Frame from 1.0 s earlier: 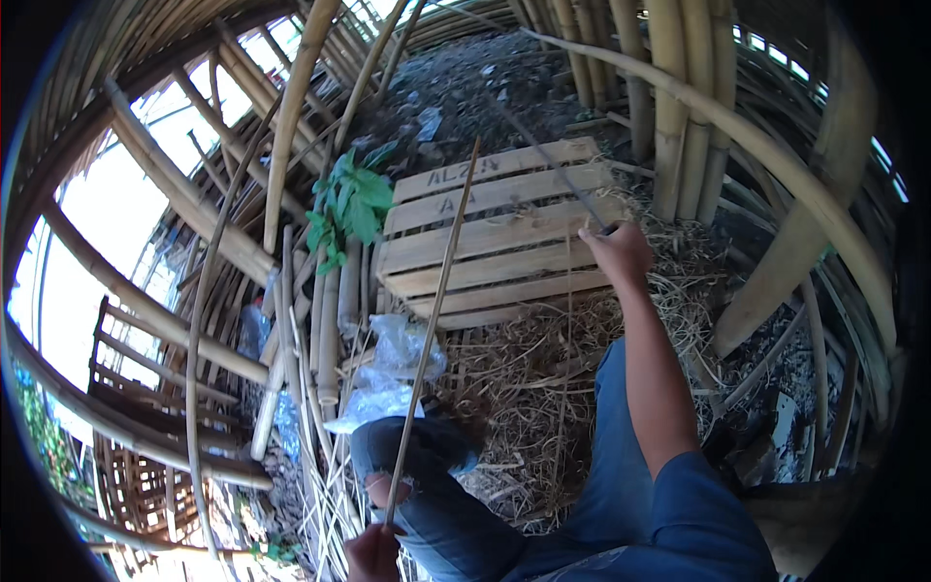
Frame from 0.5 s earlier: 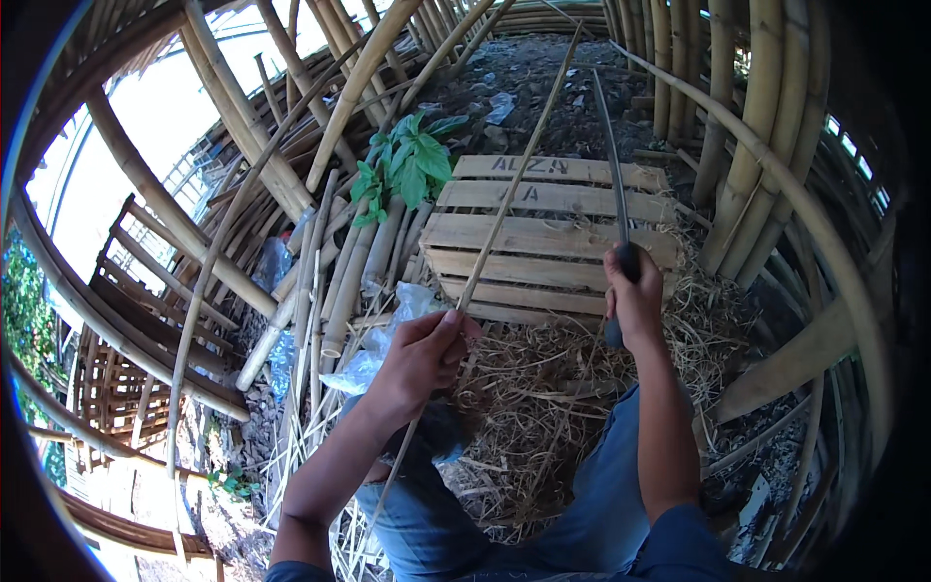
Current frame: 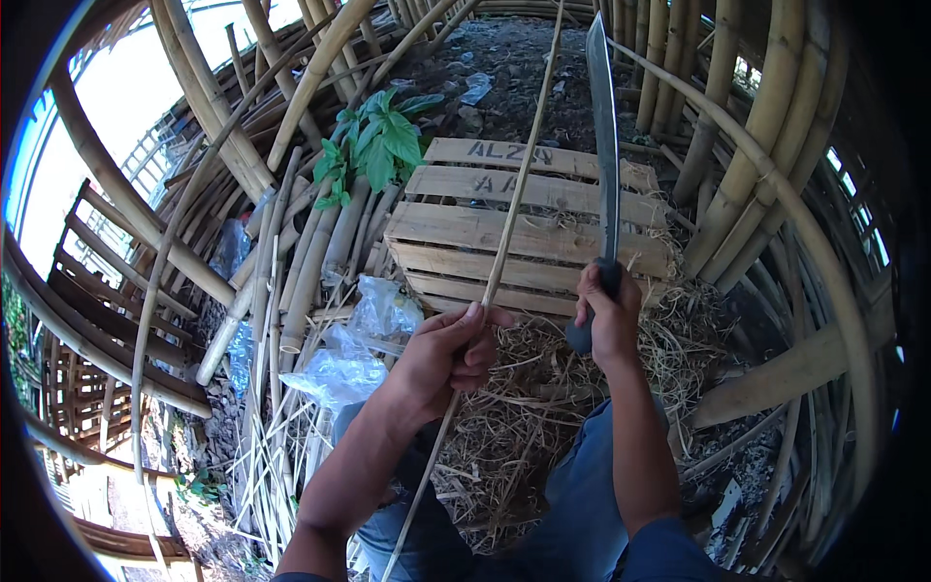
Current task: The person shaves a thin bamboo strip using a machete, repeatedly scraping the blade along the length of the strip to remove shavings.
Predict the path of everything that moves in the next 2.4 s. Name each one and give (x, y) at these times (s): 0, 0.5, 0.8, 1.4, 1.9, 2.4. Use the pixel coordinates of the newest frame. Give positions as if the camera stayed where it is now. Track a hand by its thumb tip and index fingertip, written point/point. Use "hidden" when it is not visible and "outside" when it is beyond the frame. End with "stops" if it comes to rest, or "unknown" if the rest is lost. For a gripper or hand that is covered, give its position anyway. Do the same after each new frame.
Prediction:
thin bamboo strip: (495, 276) (498, 286) (498, 290) (508, 321) (501, 301) (504, 299)
machete with black handle: (608, 182) (440, 245) (414, 308) (457, 262) (421, 321) (422, 318)
left hand: (479, 305)/(508, 322) (480, 317)/(496, 337) (485, 329)/(493, 352) (493, 348)/(496, 379) (481, 343)/(489, 374) (481, 348)/(487, 378)
right hand: (590, 263)/(590, 285) (539, 316)/(553, 312) (516, 326)/(534, 323) (554, 295)/(562, 302) (533, 331)/(541, 325) (538, 326)/(544, 319)

